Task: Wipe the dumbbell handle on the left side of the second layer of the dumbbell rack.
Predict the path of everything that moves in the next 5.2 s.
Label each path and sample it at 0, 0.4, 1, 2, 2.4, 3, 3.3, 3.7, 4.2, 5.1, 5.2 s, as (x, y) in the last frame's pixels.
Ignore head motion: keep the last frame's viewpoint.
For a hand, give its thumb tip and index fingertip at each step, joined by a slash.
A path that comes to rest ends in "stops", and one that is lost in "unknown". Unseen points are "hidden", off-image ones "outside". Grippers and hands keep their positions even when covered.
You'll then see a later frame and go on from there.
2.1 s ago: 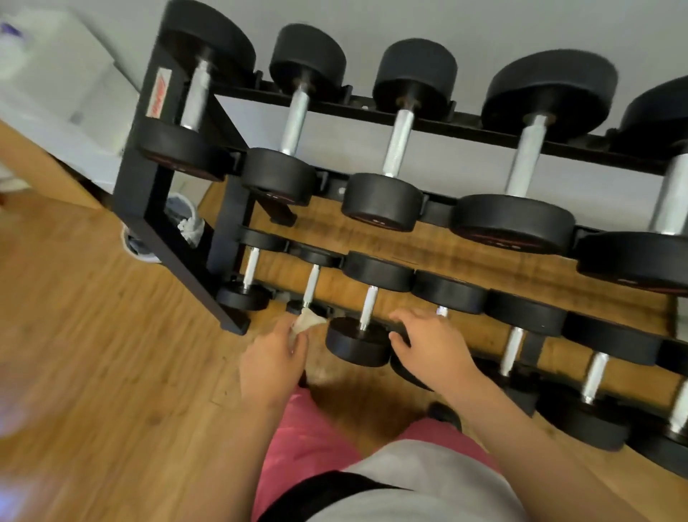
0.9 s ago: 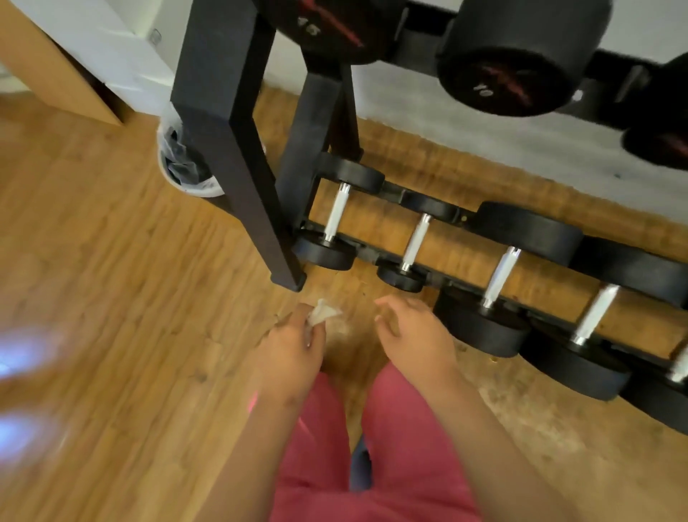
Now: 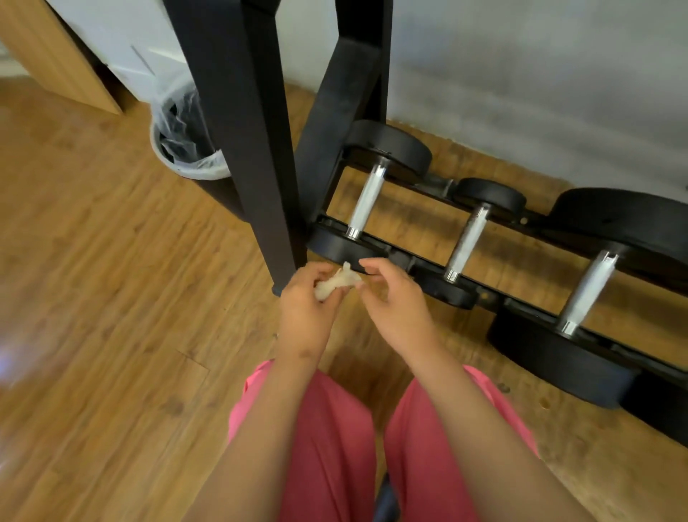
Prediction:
crumpled white wipe: (338, 282) (334, 281) (357, 254) (382, 134) (395, 158) (412, 194) (398, 180) (381, 178) (382, 174) stops
left hand: (346, 286)/(337, 272) (337, 293)/(339, 276) (331, 251)/(316, 234) (333, 207)/(327, 208) (335, 209)/(333, 213) (334, 212)/(333, 213) (334, 213)/(338, 216) (334, 212)/(340, 217) (335, 212)/(341, 219) stops
right hand: (357, 280)/(356, 262) (337, 283)/(335, 278) (354, 250)/(355, 241) (385, 132)/(383, 123) (401, 162)/(396, 148) (417, 189)/(419, 188) (396, 187)/(401, 183) (384, 175)/(385, 172) (376, 165)/(380, 172) (381, 170)/(383, 172) (383, 171)/(383, 173)

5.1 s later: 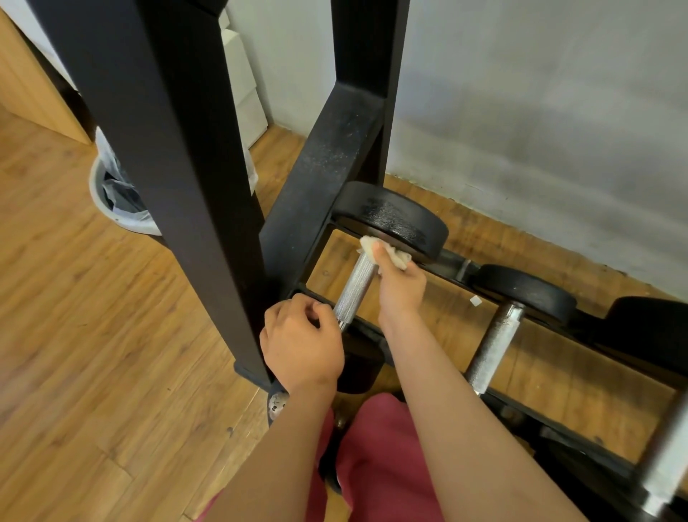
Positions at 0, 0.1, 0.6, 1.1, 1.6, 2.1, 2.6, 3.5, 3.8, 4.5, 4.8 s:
crumpled white wipe: (384, 252) (386, 252) (384, 261) (386, 270) (378, 275) (381, 288) (366, 295) (363, 313) (360, 315) (370, 318) (364, 331)
left hand: (313, 304)/(323, 312) (313, 304)/(322, 313) (317, 297)/(324, 314) (330, 313)/(308, 296) (322, 315)/(316, 309) (321, 319)/(317, 311) (321, 318)/(321, 315) (321, 317)/(323, 318) (321, 319)/(323, 319) (319, 297)/(321, 290) (347, 335)/(352, 305)
right hand: (380, 244)/(382, 246) (382, 245)/(382, 247) (379, 253)/(382, 253) (378, 262)/(381, 260) (369, 267)/(375, 263) (372, 279)/(373, 277) (357, 288)/(362, 281) (349, 313)/(351, 307) (343, 324)/(351, 325) (361, 319)/(361, 301) (344, 346)/(344, 309)

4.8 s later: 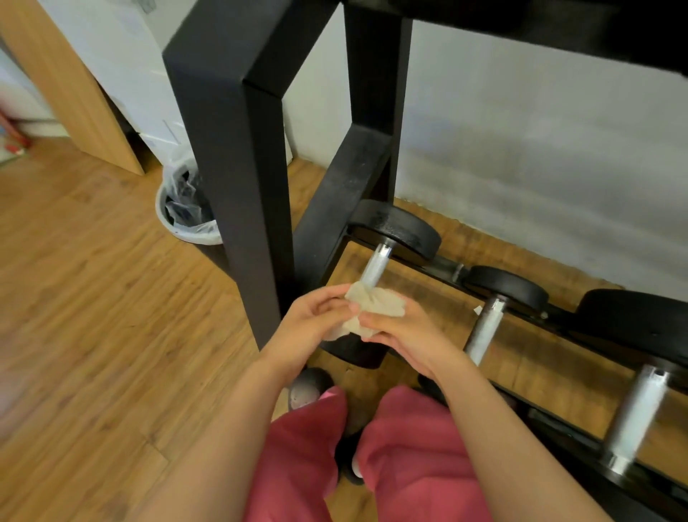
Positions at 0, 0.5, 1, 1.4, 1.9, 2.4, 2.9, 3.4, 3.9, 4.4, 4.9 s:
crumpled white wipe: (371, 307) (364, 300) (342, 289) (360, 248) (362, 244) (360, 242) (354, 248) (354, 254) (358, 244) (349, 239) (355, 250)
left hand: (357, 304)/(362, 287) (348, 304)/(355, 302) (350, 290)/(349, 287) (371, 258)/(368, 251) (382, 247)/(374, 249) (385, 249)/(377, 249) (376, 256)/(369, 254) (384, 272)/(359, 281) (395, 250)/(375, 274) (377, 244)/(368, 264) (379, 255)/(360, 277)
right hand: (355, 318)/(356, 293) (374, 293)/(379, 272) (378, 302)/(374, 290) (384, 319)/(363, 318) (383, 321)/(363, 323) stops

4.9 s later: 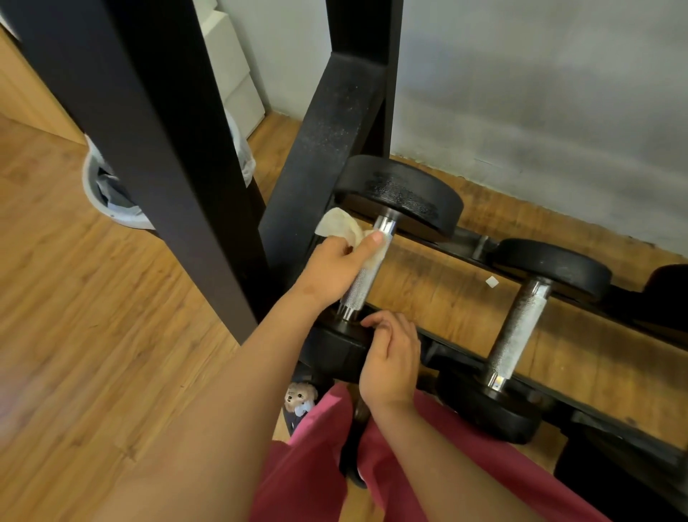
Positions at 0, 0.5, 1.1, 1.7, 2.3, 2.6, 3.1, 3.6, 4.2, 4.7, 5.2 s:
crumpled white wipe: (346, 229) (353, 238) (367, 250) (365, 238) (354, 259) (361, 266) (349, 274) (345, 292) (336, 305) (338, 300) (364, 245)
left hand: (379, 233)/(355, 266) (357, 240)/(352, 222) (373, 251)/(363, 241) (373, 232)/(369, 239) (366, 262)/(357, 255) (371, 269)/(360, 261) (361, 276)/(350, 273) (355, 301)/(347, 290) (341, 318)/(338, 302) (346, 309)/(340, 302) (370, 246)/(360, 254)

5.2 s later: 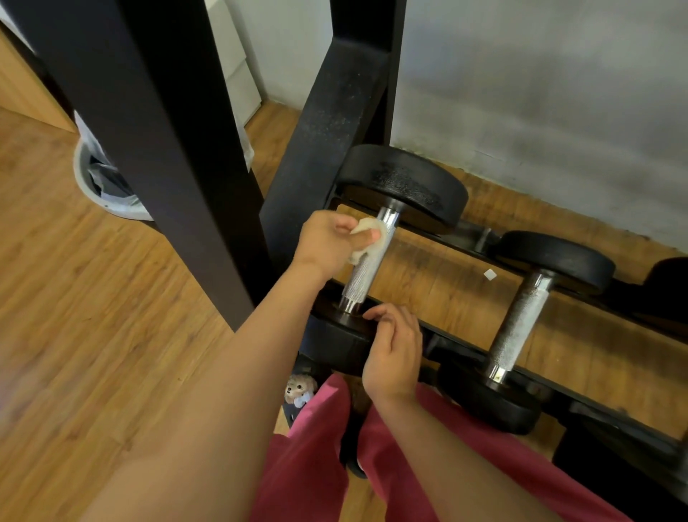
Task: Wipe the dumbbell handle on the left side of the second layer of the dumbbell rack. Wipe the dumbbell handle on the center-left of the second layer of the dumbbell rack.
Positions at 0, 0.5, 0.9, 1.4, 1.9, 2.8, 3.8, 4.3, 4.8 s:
crumpled white wipe: (368, 236) (368, 265) (359, 309) (467, 441) (537, 484) (515, 431) (457, 399) (465, 406) (659, 330)
left hand: (374, 237)/(364, 245) (381, 269)/(365, 252) (360, 307)/(351, 311) (478, 441)/(468, 437) (442, 391)/(457, 393) (446, 397)/(458, 374) (445, 396)/(454, 372) (451, 394)/(451, 366) (488, 352)/(477, 337)
right hand: (388, 318)/(364, 317) (391, 319)/(364, 319) (383, 316)/(376, 315) (467, 434)/(455, 433) (541, 490)/(550, 493) (512, 440)/(514, 416) (465, 412)/(456, 401) (473, 422)/(464, 410) (652, 358)/(656, 339)

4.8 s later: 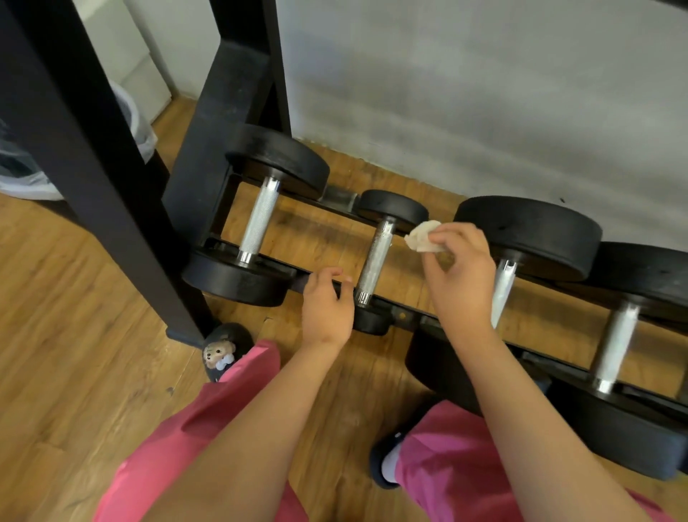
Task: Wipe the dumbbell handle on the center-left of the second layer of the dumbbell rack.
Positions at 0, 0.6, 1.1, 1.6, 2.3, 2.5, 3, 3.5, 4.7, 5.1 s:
crumpled white wipe: (425, 237) (371, 200) (398, 194) (417, 248) (392, 237) (393, 233) (396, 233) (399, 237) (396, 246) (399, 246)
left hand: (345, 276)/(341, 270) (357, 285)/(357, 285) (357, 287)/(357, 286) (371, 270)/(364, 282) (361, 273)/(359, 285) stops
right hand: (423, 255)/(424, 243) (377, 209)/(376, 200) (401, 201)/(398, 195) (410, 251)/(408, 250) (388, 239)/(398, 230) (386, 231)/(394, 226) (390, 231)/(384, 235) (397, 232)/(387, 246) (394, 243)/(385, 250) (393, 244)/(387, 249)

